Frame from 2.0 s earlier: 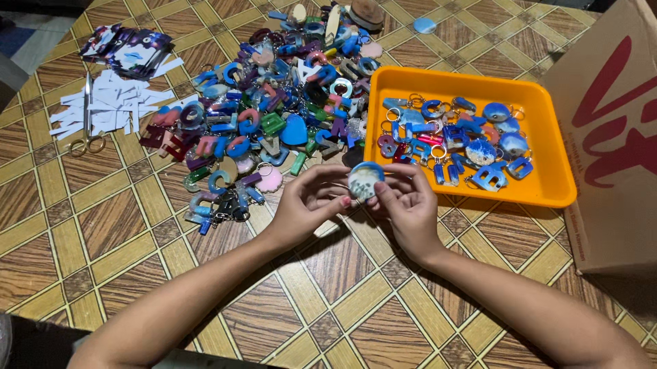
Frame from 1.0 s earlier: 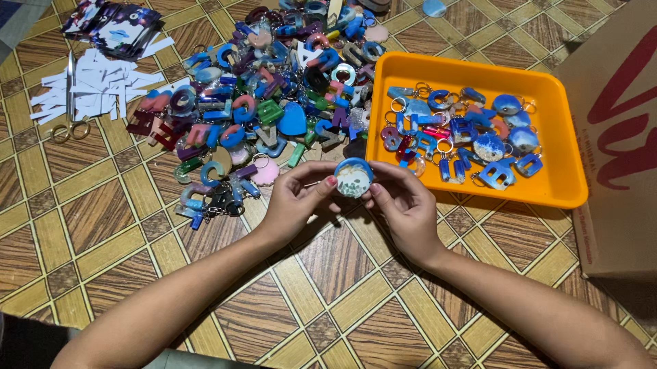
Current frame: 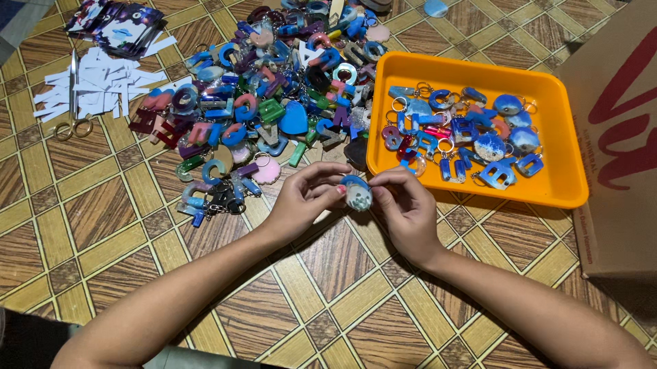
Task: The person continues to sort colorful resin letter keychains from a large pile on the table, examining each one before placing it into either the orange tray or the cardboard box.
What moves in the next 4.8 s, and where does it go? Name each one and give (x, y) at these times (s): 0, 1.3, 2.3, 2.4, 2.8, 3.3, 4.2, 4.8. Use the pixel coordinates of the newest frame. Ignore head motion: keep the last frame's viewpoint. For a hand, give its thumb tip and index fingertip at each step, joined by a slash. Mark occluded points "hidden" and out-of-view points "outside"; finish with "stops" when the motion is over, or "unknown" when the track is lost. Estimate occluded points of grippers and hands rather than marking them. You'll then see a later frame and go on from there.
round blue and white resin keychain: (356, 193) (349, 203) (410, 109) (400, 111) (414, 108) stops
bunch of resin letter keychains: (216, 197) (216, 197) (216, 197) (216, 197) (216, 197) (248, 183) (335, 185) (330, 184)
left hand: (344, 183)/(349, 163) (355, 197)/(356, 190) (331, 168)/(348, 171) (315, 153)/(330, 153) (245, 108)/(258, 105) (265, 184)/(221, 138) (353, 171)/(337, 139) (334, 188)/(339, 165)
right hand: (378, 183)/(375, 180) (373, 194)/(370, 194) (418, 106)/(415, 94) (388, 122)/(384, 108) (267, 267)/(249, 258) (331, 262)/(341, 197) (358, 232)/(350, 200) (388, 207)/(375, 196)

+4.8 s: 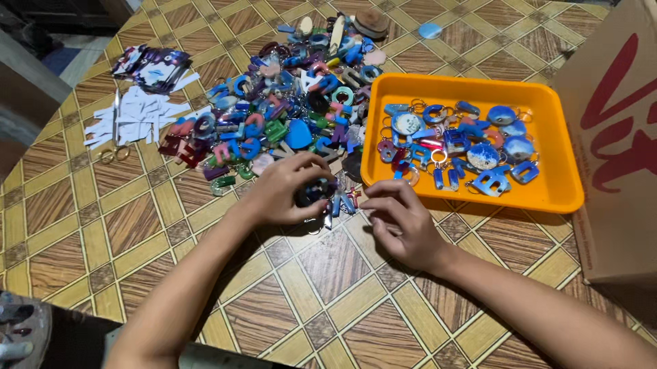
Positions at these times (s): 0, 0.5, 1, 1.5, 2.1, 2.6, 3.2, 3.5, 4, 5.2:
blue letter C keychain: hidden hidden (365, 191) (375, 195) (389, 203) (381, 193) (380, 193) (379, 191) (379, 192) (510, 181)
bunch of resin letter keychains: (328, 197) (336, 193) (341, 199) (299, 208) stops
left hand: (327, 200)/(331, 178) (336, 196)/(337, 174) (371, 197)/(377, 163) (378, 209)/(376, 172) (382, 208)/(378, 183) (372, 197)/(368, 182) (366, 191)/(367, 176) (363, 189)/(365, 173) (363, 189)/(366, 174) (352, 193)/(362, 186)
right hand: (373, 215)/(360, 205) (375, 213)/(363, 205) (390, 196)/(387, 176) (382, 205)/(381, 175) (409, 186)/(399, 187) (375, 209)/(385, 172) (378, 208)/(391, 174) (378, 207)/(390, 174) (378, 205)/(391, 172) (500, 205)/(518, 165)

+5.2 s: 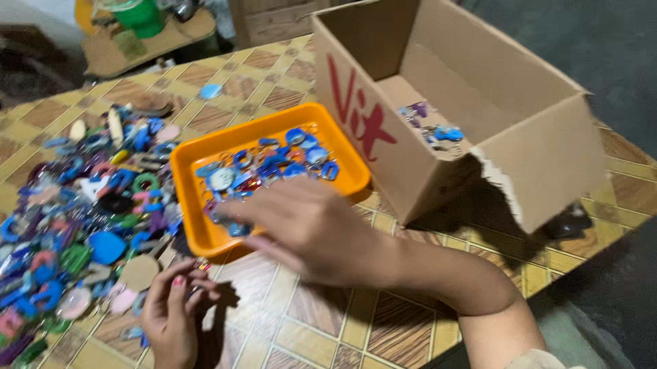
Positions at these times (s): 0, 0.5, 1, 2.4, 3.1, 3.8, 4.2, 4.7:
blue letter C keychain: (232, 221) (521, 74) hidden hidden hidden hidden hidden hidden
blue letter V keychain: hidden hidden hidden (190, 278) (204, 269) (198, 271) (200, 282) (219, 289)
right hand: (242, 241)/(225, 209) (508, 83)/(533, 53) (459, 97)/(475, 53) (215, 284)/(203, 272) (219, 274)/(203, 241) (211, 281)/(194, 243) (208, 296)/(188, 262) (218, 295)/(220, 275)

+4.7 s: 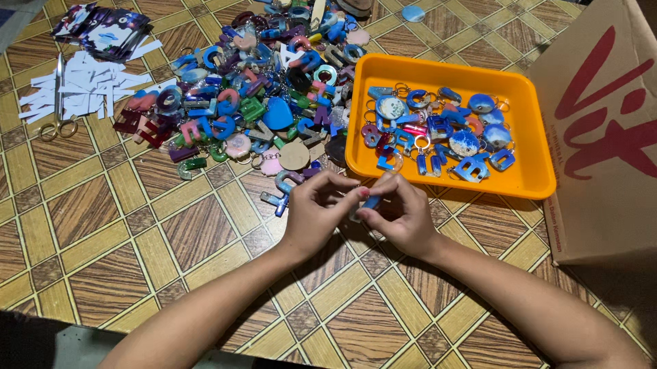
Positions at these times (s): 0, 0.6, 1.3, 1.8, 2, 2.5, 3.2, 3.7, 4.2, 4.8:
blue letter V keychain: (366, 204) (363, 199) (359, 186) (364, 187) (367, 180) (367, 177) (362, 178) (357, 174) (359, 174) (366, 185)
left hand: (366, 189)/(358, 180) (355, 175)/(356, 171) (345, 168)/(348, 160) (355, 175)/(363, 164) (351, 174)/(361, 161) (374, 192)/(370, 167) (352, 184)/(360, 157) (349, 182)/(350, 147) (352, 183)/(356, 151) (357, 187)/(364, 162)
right hand: (360, 208)/(369, 192) (383, 177)/(371, 179) (362, 203)/(370, 160) (363, 201)/(371, 158) (366, 196)/(373, 153) (366, 197)/(371, 154) (372, 190)/(376, 155) (381, 184)/(372, 162) (378, 184)/(372, 154) (372, 192)/(383, 165)

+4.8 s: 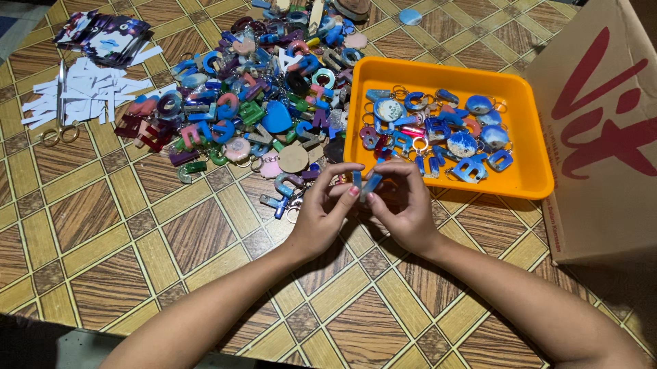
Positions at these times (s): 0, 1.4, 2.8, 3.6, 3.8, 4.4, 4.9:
left hand: (355, 188)/(362, 164) (351, 183)/(366, 168) (355, 183)/(377, 187) (344, 180)/(371, 175) (345, 181)/(372, 172) (354, 195)/(370, 168) (361, 195)/(371, 167)
right hand: (370, 193)/(381, 167) (381, 185)/(376, 171) (380, 180)/(380, 164) (364, 192)/(369, 156) (368, 189)/(376, 151) (380, 181)/(375, 159) (383, 179)/(374, 153)

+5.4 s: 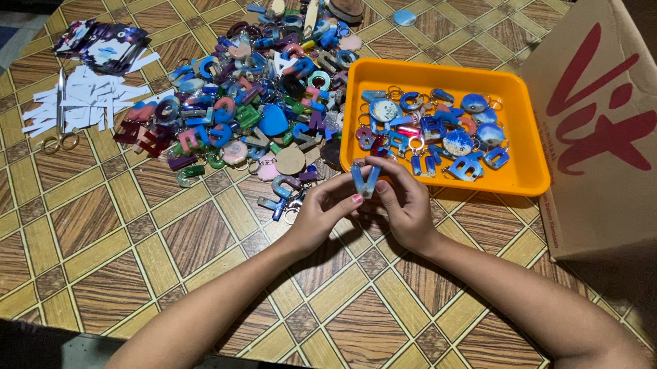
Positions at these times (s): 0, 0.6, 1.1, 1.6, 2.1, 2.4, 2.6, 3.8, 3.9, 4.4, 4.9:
blue letter V keychain: (364, 181) (379, 164) outside hidden hidden hidden hidden hidden hidden hidden hidden
purple and clear letter keychain: hidden hidden hidden hidden hidden hidden (353, 197) (346, 182) (345, 181) (341, 184) (337, 192)
left hand: (364, 196)/(368, 165) (347, 181)/(364, 181) (342, 187)/(355, 193) (316, 179)/(331, 182) (352, 201)/(360, 207) (371, 212)/(378, 220) (351, 184)/(354, 184) (340, 186)/(333, 158) (336, 182)/(326, 154) (344, 196)/(337, 158) (327, 174)/(328, 172)
right hand: (383, 179)/(370, 154) (387, 173)/(387, 158) outside outside outside (466, 177)/(478, 152) (368, 203)/(371, 190) (366, 187)/(361, 168) (362, 188)/(361, 174) (353, 193)/(353, 182) (350, 199)/(349, 191)

